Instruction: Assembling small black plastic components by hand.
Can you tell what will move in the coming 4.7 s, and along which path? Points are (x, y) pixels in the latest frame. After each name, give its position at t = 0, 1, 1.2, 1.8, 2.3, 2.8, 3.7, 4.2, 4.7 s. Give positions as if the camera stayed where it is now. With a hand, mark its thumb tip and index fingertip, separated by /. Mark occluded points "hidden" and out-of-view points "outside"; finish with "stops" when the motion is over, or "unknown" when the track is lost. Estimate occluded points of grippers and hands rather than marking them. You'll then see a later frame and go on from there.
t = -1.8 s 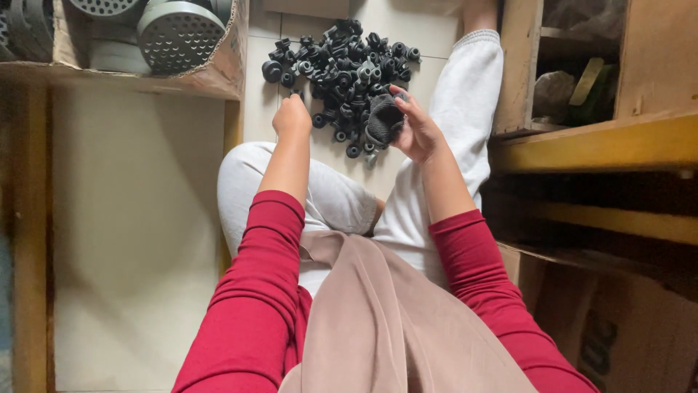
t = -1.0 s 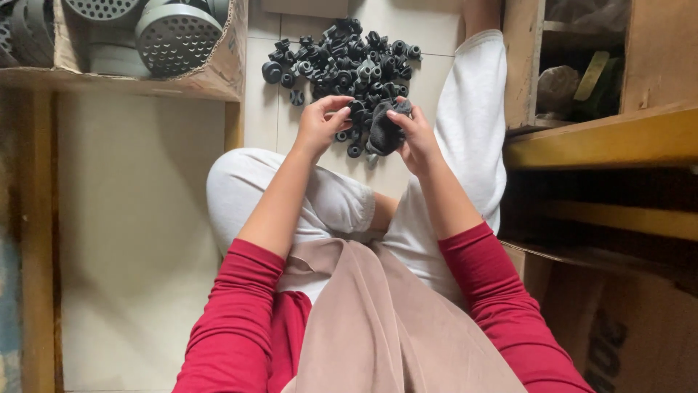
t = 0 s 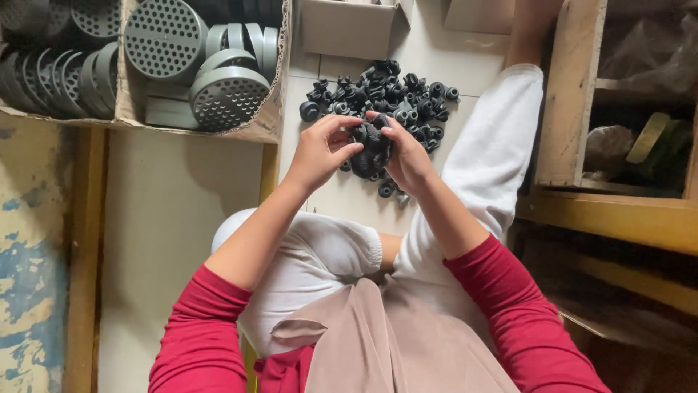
dark gray knit cloth: (372, 150) (371, 162) (370, 160) (370, 168) (366, 168) (381, 172) (366, 156) (384, 144) (388, 144)
small black plastic fitting: (359, 134) (361, 146) (360, 148) (358, 150) (359, 152) (372, 157) (355, 134) stops
left hand: (360, 146)/(361, 119) (363, 161)/(358, 148) (367, 160)/(354, 146) (359, 162)/(357, 145) (353, 165)/(357, 155) (369, 168)/(370, 149) (347, 136)/(346, 134) (363, 145)/(353, 141) (359, 138)/(350, 137)
right hand: (384, 126)/(371, 111) (369, 132)/(360, 136) (369, 135)/(363, 138) (368, 139)/(361, 140) (372, 137)/(361, 139) (376, 137)/(371, 148) (370, 136)/(358, 122) (363, 143)/(379, 121) (369, 141)/(378, 126)

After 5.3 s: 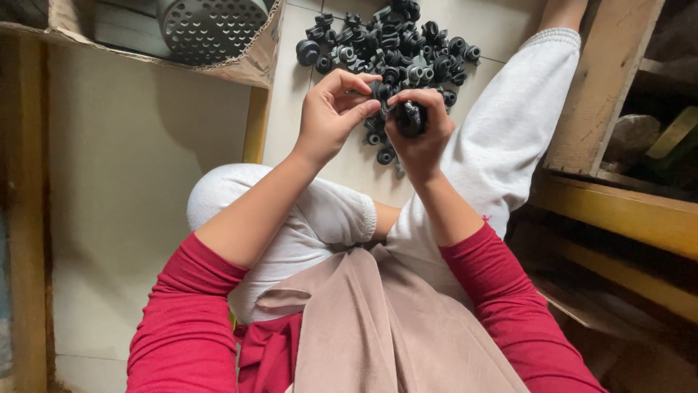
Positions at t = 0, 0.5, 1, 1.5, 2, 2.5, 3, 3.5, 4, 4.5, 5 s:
dark gray knit cloth: (409, 118) (410, 119) (426, 111) (419, 118) (412, 122) (411, 124) (419, 115) (412, 122) (398, 125) (416, 111) (423, 109)
small black plastic fitting: (380, 93) (380, 92) (386, 105) (385, 115) (381, 113) (379, 113) (384, 117) (387, 112) (372, 96) (380, 98) (378, 95)
left hand: (374, 109)/(365, 96) (373, 104)/(373, 82) (375, 98)/(385, 89) (380, 117)/(384, 106) (381, 117)/(377, 108) (383, 116)/(377, 106) (389, 126)/(385, 108) (379, 118)/(387, 99) (369, 109)/(366, 82) (369, 99)/(379, 83) (372, 102)/(377, 81)
right hand: (388, 116)/(404, 98) (391, 119)/(406, 100) (400, 102)/(418, 88) (401, 112)/(406, 102) (393, 118)/(402, 103) (392, 119)/(404, 107) (397, 112)/(412, 96) (401, 118)/(406, 97) (385, 120)/(401, 92) (399, 109)/(419, 89) (404, 105)/(420, 88)

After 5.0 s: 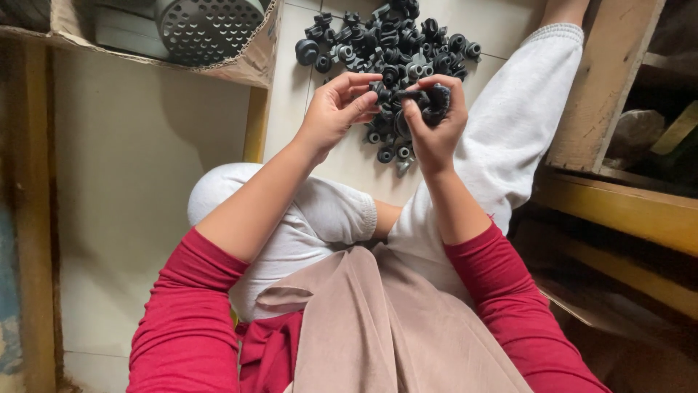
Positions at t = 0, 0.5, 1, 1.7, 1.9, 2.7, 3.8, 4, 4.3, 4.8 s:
dark gray knit cloth: (425, 107) (421, 108) (408, 121) (406, 114) (421, 107) (415, 116) (417, 110) (415, 112) (403, 123) (404, 123)
small black plastic fitting: (380, 93) (381, 100) (376, 111) (374, 112) (378, 107) (381, 110) (381, 98) (385, 103) (371, 83) (385, 96)
left hand: (374, 100)/(379, 79) (386, 113)/(384, 89) (383, 125)/(381, 100) (375, 125)/(383, 103) (379, 126)/(380, 90) (372, 123)/(377, 107) (366, 99)/(375, 91) (372, 103)/(378, 97) (358, 89)/(365, 80) (372, 106)/(375, 93)
right hand: (406, 103)/(422, 85) (403, 101)/(406, 92) (385, 112)/(385, 110) (390, 117)/(393, 89) (407, 111)/(412, 79) (398, 117)/(406, 83) (399, 109)/(420, 85) (402, 105)/(425, 84) (391, 118)/(411, 92) (401, 106)/(404, 99)

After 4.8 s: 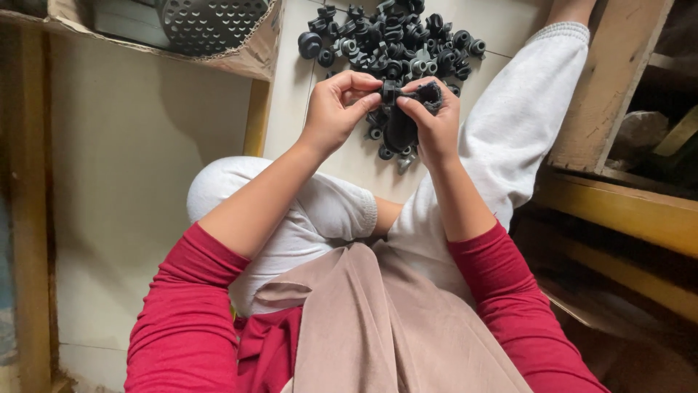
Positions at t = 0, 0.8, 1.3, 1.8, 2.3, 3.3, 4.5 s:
dark gray knit cloth: (407, 119) (388, 136) (407, 112) (413, 106) (412, 103) (413, 98) outside
small black plastic fitting: (388, 92) (371, 75) (382, 87) (380, 79) (378, 83) (398, 108) hidden
left hand: (375, 101)/(377, 89) (360, 84)/(360, 73) (371, 101)/(373, 95) (368, 88)/(367, 79) (365, 85)/(365, 78) (387, 108)/(390, 99) (353, 128)/(350, 104)
right hand: (404, 102)/(408, 95) (375, 132)/(378, 125) (394, 105)/(397, 100) (386, 100)/(396, 91) (391, 105)/(392, 92) (405, 78)/(411, 65) outside

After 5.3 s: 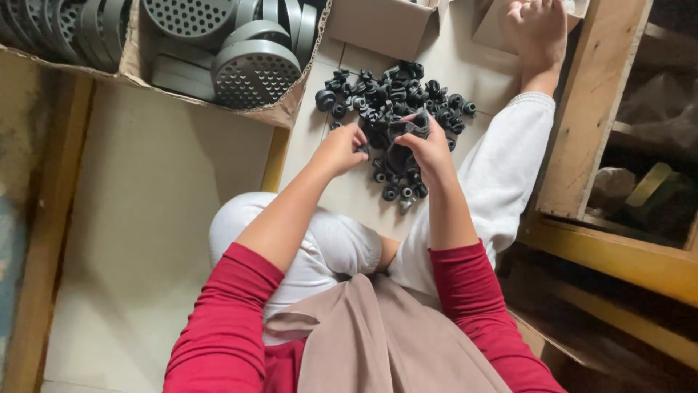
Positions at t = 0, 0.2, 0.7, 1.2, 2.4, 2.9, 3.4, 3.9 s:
dark gray knit cloth: (406, 141) (405, 155) (412, 146) (407, 147) (403, 137) (407, 139) (399, 149) (394, 155)
small black plastic fitting: (362, 147) (373, 134) (377, 136) (379, 138) (375, 128) (366, 122) (374, 130) (369, 122)
left hand: (363, 161)/(362, 145) (369, 141)/(365, 121) (368, 141)/(368, 126) (373, 142)/(370, 129) (365, 129)/(369, 120) (354, 114)/(368, 108) (365, 120)/(377, 116) (357, 113)/(370, 109)
right hand: (395, 141)/(401, 121) (392, 153)/(397, 135) (386, 141)/(392, 136) (391, 141)/(396, 131) (386, 127)/(389, 124) (405, 123)/(408, 114) (390, 134)/(401, 134) (384, 141)/(393, 137)

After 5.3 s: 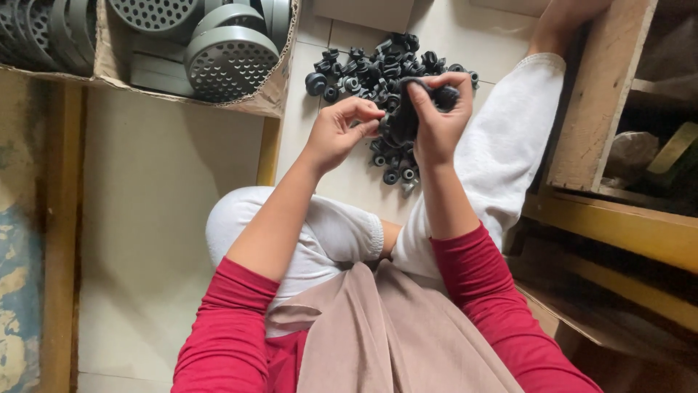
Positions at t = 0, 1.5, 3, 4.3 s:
dark gray knit cloth: (410, 111) (401, 117) (382, 124) (396, 119)
small black plastic fitting: (386, 122) (366, 101) (377, 106) (361, 100)
left hand: (375, 127)/(380, 119) (362, 103)/(359, 96) (365, 108)/(367, 91) (365, 109)/(360, 77)
right hand: (412, 88)/(434, 85) (377, 106)/(389, 105) (385, 96)/(387, 87) (368, 119)/(377, 115)

